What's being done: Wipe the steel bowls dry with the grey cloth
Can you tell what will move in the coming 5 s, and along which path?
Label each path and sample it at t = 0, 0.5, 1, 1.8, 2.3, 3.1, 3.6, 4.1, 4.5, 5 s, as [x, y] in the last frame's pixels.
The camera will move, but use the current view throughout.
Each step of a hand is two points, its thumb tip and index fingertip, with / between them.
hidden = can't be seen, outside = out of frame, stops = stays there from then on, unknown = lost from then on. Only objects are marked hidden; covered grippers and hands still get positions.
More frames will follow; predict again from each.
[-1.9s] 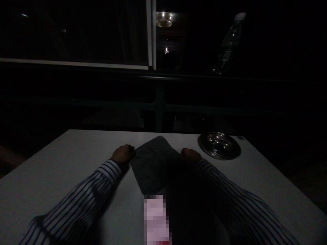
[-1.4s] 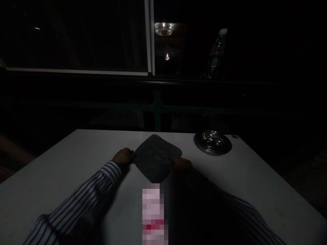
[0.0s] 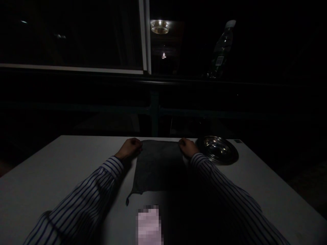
grey cloth: [161, 166] [161, 175] stops
left hand: [144, 144]/[141, 145] [136, 170]/[138, 170] [134, 187]/[139, 184] [137, 186]/[140, 176] [147, 161]/[143, 159] [139, 162]/[137, 168] [140, 159]/[141, 158] [154, 173]/[152, 160] [158, 176]/[158, 163] [144, 164]/[143, 158]
right hand: [180, 145]/[178, 144] [188, 170]/[182, 167] [190, 184]/[182, 178] [187, 188]/[184, 184] [180, 163]/[177, 157] [186, 160]/[180, 160] [186, 162]/[182, 158] [167, 173]/[164, 162] [170, 171]/[166, 160] [183, 165]/[179, 161]

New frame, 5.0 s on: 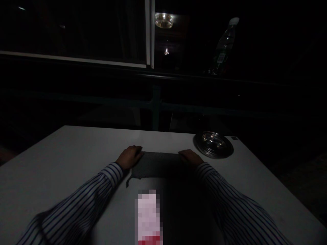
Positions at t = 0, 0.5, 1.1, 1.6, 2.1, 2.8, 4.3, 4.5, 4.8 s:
grey cloth: [160, 165] [160, 166] [165, 167] [164, 167] [164, 163] [165, 162] stops
left hand: [144, 154]/[143, 150] [152, 151]/[150, 151] [149, 154]/[149, 148] [151, 154]/[150, 151] [150, 156]/[148, 154] [159, 139]/[159, 137] unknown
right hand: [181, 158]/[178, 154] [172, 157]/[170, 151] [182, 166]/[179, 162] [159, 152]/[159, 143] [158, 144]/[157, 143] [175, 151]/[175, 145] [180, 189]/[176, 187] [182, 183]/[176, 176] [181, 181]/[178, 175]

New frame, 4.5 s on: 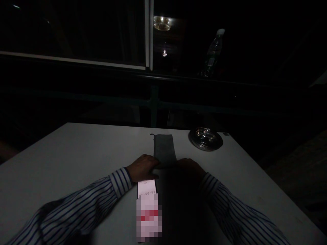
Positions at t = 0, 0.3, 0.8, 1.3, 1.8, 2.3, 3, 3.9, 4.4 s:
right hand: [177, 171]/[172, 166] [177, 170]/[173, 165] [171, 171]/[170, 171] [173, 151]/[171, 154] [170, 149]/[168, 151] [170, 150]/[170, 149] [170, 148]/[169, 147] [169, 146]/[167, 144] [167, 154]/[164, 149]

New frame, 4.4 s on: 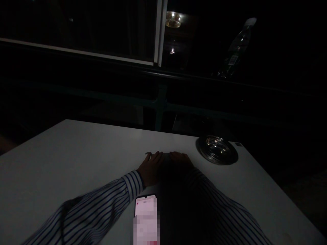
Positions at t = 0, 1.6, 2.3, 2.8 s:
left hand: [164, 178]/[165, 158] [165, 163]/[162, 158] [169, 158]/[163, 160] [154, 150]/[164, 156]

